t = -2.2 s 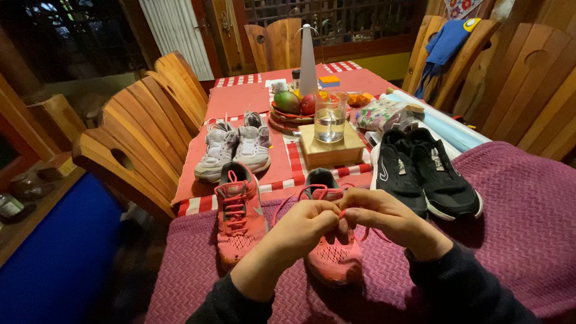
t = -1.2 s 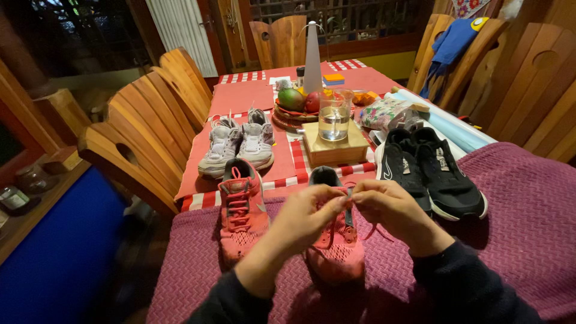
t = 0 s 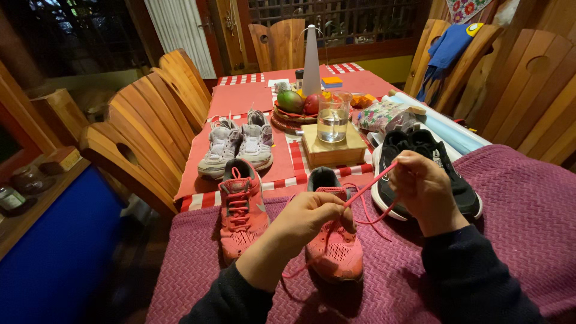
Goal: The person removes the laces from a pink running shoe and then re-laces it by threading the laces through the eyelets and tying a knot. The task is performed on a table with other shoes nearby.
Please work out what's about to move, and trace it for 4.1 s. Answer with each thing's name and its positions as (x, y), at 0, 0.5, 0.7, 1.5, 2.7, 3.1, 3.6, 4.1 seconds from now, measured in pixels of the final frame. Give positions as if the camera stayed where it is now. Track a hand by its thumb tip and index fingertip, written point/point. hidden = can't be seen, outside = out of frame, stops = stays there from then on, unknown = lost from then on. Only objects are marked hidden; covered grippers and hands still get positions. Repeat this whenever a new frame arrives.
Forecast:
pink shoelace: (369, 185) (363, 184) (358, 215) (371, 182) (353, 152) (377, 178) (342, 195) (361, 259)
left hand: (341, 208)/(350, 219) (336, 207)/(344, 219) (341, 210)/(346, 224) (339, 204)/(347, 220) (234, 157)/(245, 164) (249, 161)/(244, 163) (348, 218)/(338, 217) (313, 269)/(309, 269)
right hand: (404, 155)/(408, 170) (387, 163)/(386, 171) (370, 181)/(357, 170) (407, 150)/(395, 160) (456, 139)/(451, 147) (431, 144)/(419, 153) (348, 210)/(344, 218) (407, 258)/(418, 268)

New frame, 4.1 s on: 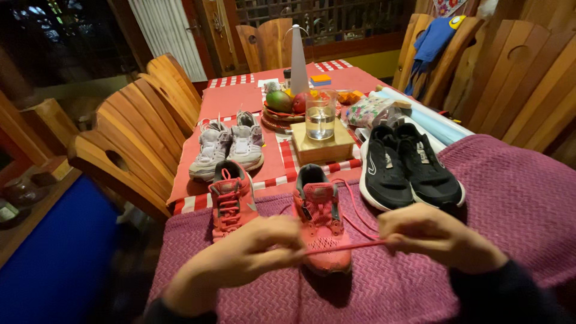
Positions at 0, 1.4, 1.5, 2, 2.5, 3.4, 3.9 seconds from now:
pink shoelace: (344, 247) (328, 247) (328, 248) (335, 258) (259, 258) (247, 271) (247, 272)
pink running shoe: (320, 221) (320, 221) (320, 221) (320, 221) (320, 221) (320, 221) (324, 209)
left hand: (297, 258)/(294, 258) (125, 284)/(135, 286) (132, 286)/(140, 289) (230, 243)/(231, 228) (329, 208)/(351, 216) (337, 224)/(335, 226) (327, 220)/(326, 210)
right hand: (388, 243)/(400, 252) (521, 214)/(517, 220) (513, 213)/(511, 217) (464, 175)/(458, 161) (350, 240)/(344, 231) (339, 217)/(335, 220) (349, 234)/(351, 239)

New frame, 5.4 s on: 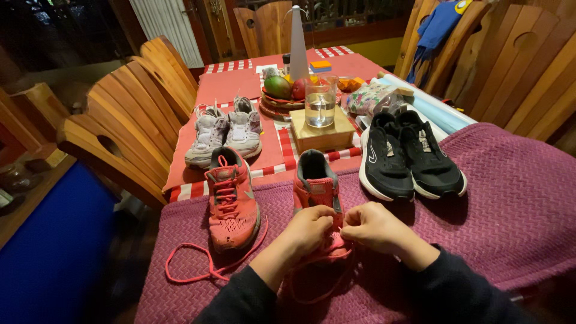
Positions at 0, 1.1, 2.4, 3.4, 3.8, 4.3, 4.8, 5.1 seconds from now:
pink shoelace: (292, 268) (310, 261) (316, 263) (318, 248) (323, 206) (328, 236) (324, 242) (319, 245)
left hand: (329, 219)/(338, 216) (329, 220)/(332, 216) (330, 220)/(330, 218) (303, 180)/(305, 172) (216, 50)/(214, 45) (258, 112)/(259, 103) (342, 188)/(344, 183) (281, 173)/(277, 167)
right hand: (344, 231)/(350, 236) (338, 223)/(344, 221) (336, 223)/(344, 209) (342, 219)/(339, 217) (344, 218)/(343, 216) (339, 218)/(340, 213) (349, 194)/(348, 175) (341, 169)/(332, 165)

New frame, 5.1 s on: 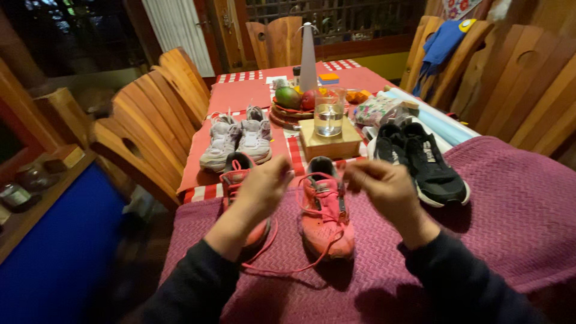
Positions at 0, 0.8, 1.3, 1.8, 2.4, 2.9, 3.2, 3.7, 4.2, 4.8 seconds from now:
pink shoelace: (328, 243) (335, 239) (331, 242) (329, 242) (329, 240) (329, 241) (329, 240) (331, 247) (334, 240) (339, 218)
left hand: (293, 175)/(290, 169) (285, 210)/(281, 208) (309, 220)/(306, 218) (313, 222)/(311, 221) (316, 225)/(311, 223) (316, 225)/(312, 223) (318, 227)/(311, 215) (313, 217)/(318, 188) (315, 216)/(318, 206) (321, 210)/(319, 211)
right hand: (351, 172)/(342, 168) (370, 151)/(371, 144) (328, 208)/(322, 202) (321, 223)/(319, 219) (322, 226)/(318, 224) (323, 227)/(319, 224) (321, 225)/(319, 218) (329, 212)/(325, 207) (333, 205)/(323, 205) (342, 109)/(336, 106)

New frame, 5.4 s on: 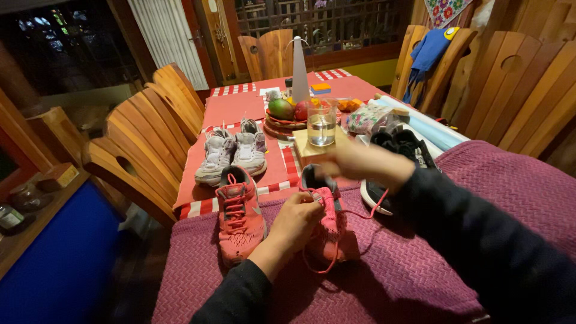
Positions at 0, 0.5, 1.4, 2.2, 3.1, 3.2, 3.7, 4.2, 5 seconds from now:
pink shoelace: (338, 229) (325, 232) (330, 233) (324, 241) (330, 235) (330, 234) (337, 213) (324, 220) (327, 215)
left hand: (322, 215)/(320, 211) (314, 195)/(317, 190) (287, 186)/(293, 191) (318, 223)/(319, 210) (326, 220)/(326, 212) (325, 216)/(326, 209) (320, 209)/(322, 202) (287, 193)/(290, 194) (323, 229)/(325, 221)
right hand: (323, 170)/(333, 167) (338, 204)/(329, 197) (348, 168)/(342, 172) (332, 225)/(328, 207) (329, 212)/(331, 207) (335, 208)/(332, 202) (339, 192)/(335, 186) (337, 187)/(338, 187) (331, 229)/(328, 221)

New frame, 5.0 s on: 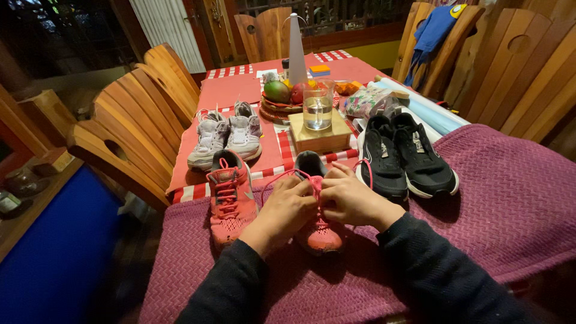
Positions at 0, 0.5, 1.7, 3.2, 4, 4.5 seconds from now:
pink shoelace: (320, 200) (319, 201) (320, 193) (321, 179) (319, 114) (323, 142)
left hand: (315, 214)/(317, 206) (313, 206)/(313, 199) (316, 197)/(311, 194) (313, 162)/(321, 167) (312, 25)/(320, 29) (310, 81)/(289, 72)
right hand: (323, 214)/(320, 206) (326, 213)/(328, 205) (325, 193)/(327, 188) (328, 155)/(322, 163) (332, 16)/(327, 21) (317, 54)/(307, 61)

